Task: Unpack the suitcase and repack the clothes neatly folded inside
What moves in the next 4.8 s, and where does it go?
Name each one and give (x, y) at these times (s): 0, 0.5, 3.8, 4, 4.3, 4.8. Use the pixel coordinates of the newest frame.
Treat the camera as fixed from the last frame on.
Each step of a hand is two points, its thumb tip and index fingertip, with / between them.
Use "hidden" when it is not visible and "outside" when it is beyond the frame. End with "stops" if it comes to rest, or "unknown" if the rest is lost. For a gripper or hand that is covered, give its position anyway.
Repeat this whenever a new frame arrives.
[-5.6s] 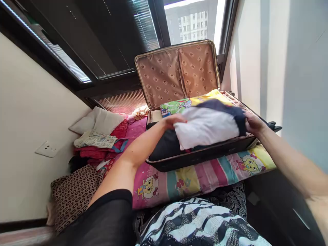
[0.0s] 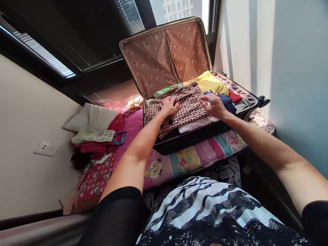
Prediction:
brown patterned garment: (177, 109) (176, 110) (170, 92) stops
tan strap with buckle: hidden hidden hidden hidden (208, 114) (191, 104)
left hand: (179, 104)/(177, 98) (194, 125)/(199, 119) (192, 101)/(192, 92) (198, 114)/(195, 97) (199, 119)/(197, 100) (190, 123)/(196, 113)
right hand: (199, 105)/(198, 105) (209, 129)/(206, 125) unknown

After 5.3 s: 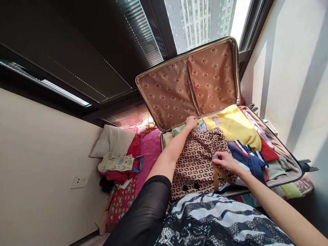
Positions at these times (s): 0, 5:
left hand: (196, 119)/(198, 118) (210, 145)/(210, 142)

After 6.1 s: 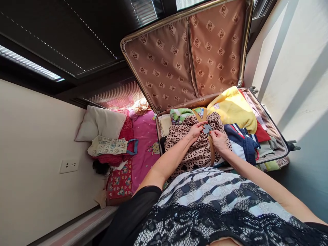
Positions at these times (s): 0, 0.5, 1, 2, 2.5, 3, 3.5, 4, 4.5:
black suitcase with brown lining: (205, 105) (205, 105) (205, 105) (205, 105) (208, 111) (208, 113) (218, 124) (227, 140) (225, 122)
left hand: (205, 127)/(208, 122) (204, 128)/(210, 124) (206, 127)/(211, 124) (198, 154)/(194, 138) (158, 109)/(152, 102) (142, 71)/(136, 66) (139, 105)/(136, 104) (146, 145)/(139, 133) (192, 78)/(197, 71)
right hand: (209, 130)/(210, 135) (210, 130)/(211, 133) (208, 130)/(210, 135) (203, 146)/(200, 136) (215, 132)/(211, 123) (230, 132)/(228, 126) (270, 109)/(270, 99) (321, 135)/(321, 128) (274, 76)/(287, 62)

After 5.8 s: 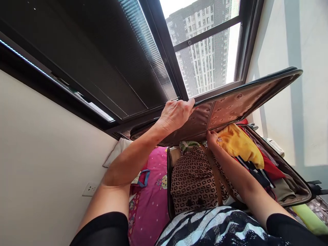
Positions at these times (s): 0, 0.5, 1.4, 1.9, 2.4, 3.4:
black suitcase with brown lining: (225, 143) (228, 153) (230, 173) (230, 172) (229, 171) (223, 166)
left hand: (193, 107)/(190, 108) (195, 154)/(194, 159) (178, 182)/(174, 176) (175, 202)/(169, 196) (173, 198)/(168, 189) (204, 181)/(197, 164)

